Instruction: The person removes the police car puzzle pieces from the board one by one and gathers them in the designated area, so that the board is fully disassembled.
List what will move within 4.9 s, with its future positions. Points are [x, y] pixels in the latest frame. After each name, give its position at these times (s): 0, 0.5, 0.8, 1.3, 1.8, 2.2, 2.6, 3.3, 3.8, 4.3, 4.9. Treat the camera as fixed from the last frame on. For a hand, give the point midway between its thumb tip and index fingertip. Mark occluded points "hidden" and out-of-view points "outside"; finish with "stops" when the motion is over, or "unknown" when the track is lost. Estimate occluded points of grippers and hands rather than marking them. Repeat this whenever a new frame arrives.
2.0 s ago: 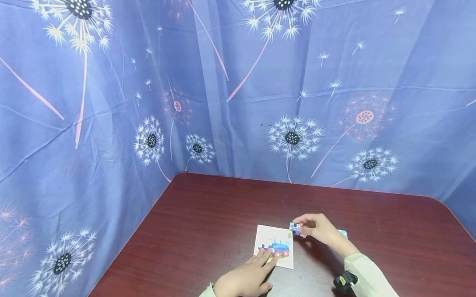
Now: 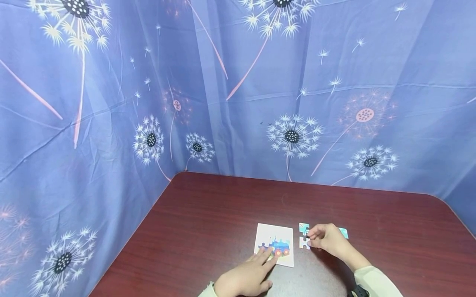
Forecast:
blue four-tab puzzle piece with yellow badge: [274, 244] [274, 244] [274, 244] [274, 244] [274, 244] [274, 244] [274, 244] [282, 243] [297, 237] [318, 236] [325, 245]
right hand: [310, 241] [308, 236] [294, 231] [279, 241] [280, 242] [279, 239] [278, 238] [286, 233] [300, 230] [321, 231] [328, 241]

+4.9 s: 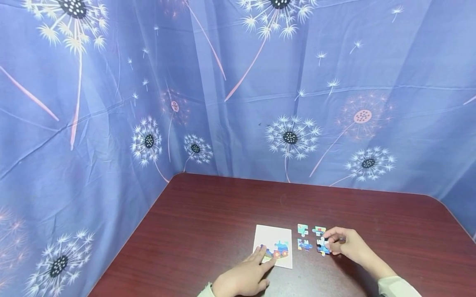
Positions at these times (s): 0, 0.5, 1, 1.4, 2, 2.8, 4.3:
right hand: [327, 242] [328, 243] [328, 243] [328, 244] [320, 234] [288, 235] [283, 247]

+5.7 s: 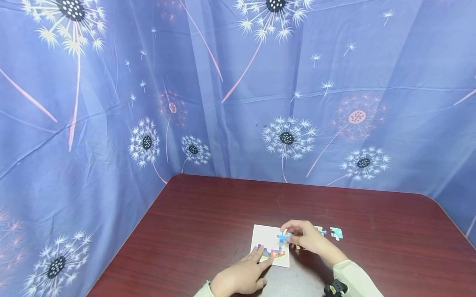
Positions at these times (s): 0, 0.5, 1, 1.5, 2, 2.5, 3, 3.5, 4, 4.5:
light blue edge puzzle piece: [284, 238] [300, 235] [323, 234] [339, 244] [339, 248] stops
right hand: [287, 235] [303, 231] [326, 231] [343, 242] [343, 246] [343, 246] [344, 246] [338, 238] [325, 233] [308, 226]

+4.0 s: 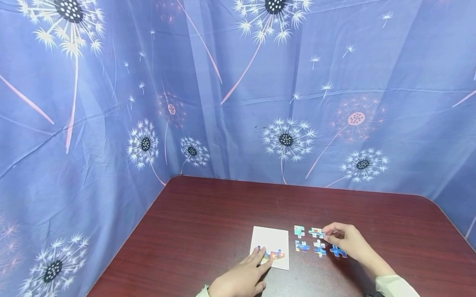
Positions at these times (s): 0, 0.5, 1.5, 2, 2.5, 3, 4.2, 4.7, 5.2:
yellow and blue corner puzzle piece: [262, 256] [262, 256] [262, 256] [262, 256] [257, 256] [258, 255] [267, 243] [279, 240] [294, 240]
left hand: [273, 272] [276, 271] [285, 282] unknown
right hand: [325, 235] [308, 228] [266, 238] [264, 247] [264, 248] [263, 247] [270, 236] [281, 232] [295, 233]

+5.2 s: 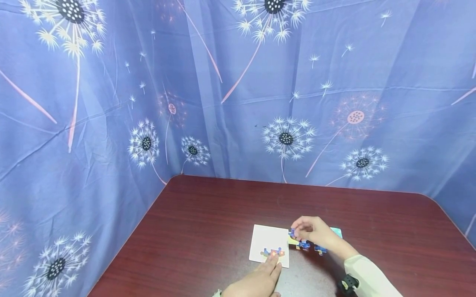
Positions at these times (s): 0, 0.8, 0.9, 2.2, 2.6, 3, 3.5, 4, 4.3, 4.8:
yellow and blue corner puzzle piece: [294, 238] [303, 254] [303, 256] [304, 261] stops
right hand: [295, 231] [307, 249] [307, 250] [305, 256] [305, 256] [304, 250] [297, 243] [279, 239] [270, 244] [269, 249]

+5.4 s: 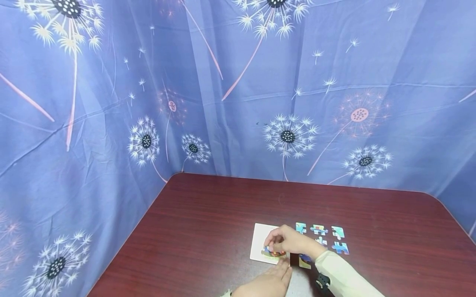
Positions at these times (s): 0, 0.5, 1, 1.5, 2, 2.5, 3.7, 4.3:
yellow-edged puzzle piece with red wheel: [269, 252] [269, 251] [274, 246] [291, 238] [312, 244] [324, 259] [325, 264] [326, 264]
right hand: [270, 249] [272, 248] [276, 241] [292, 233] [315, 238] [327, 254] [326, 259] [327, 260]

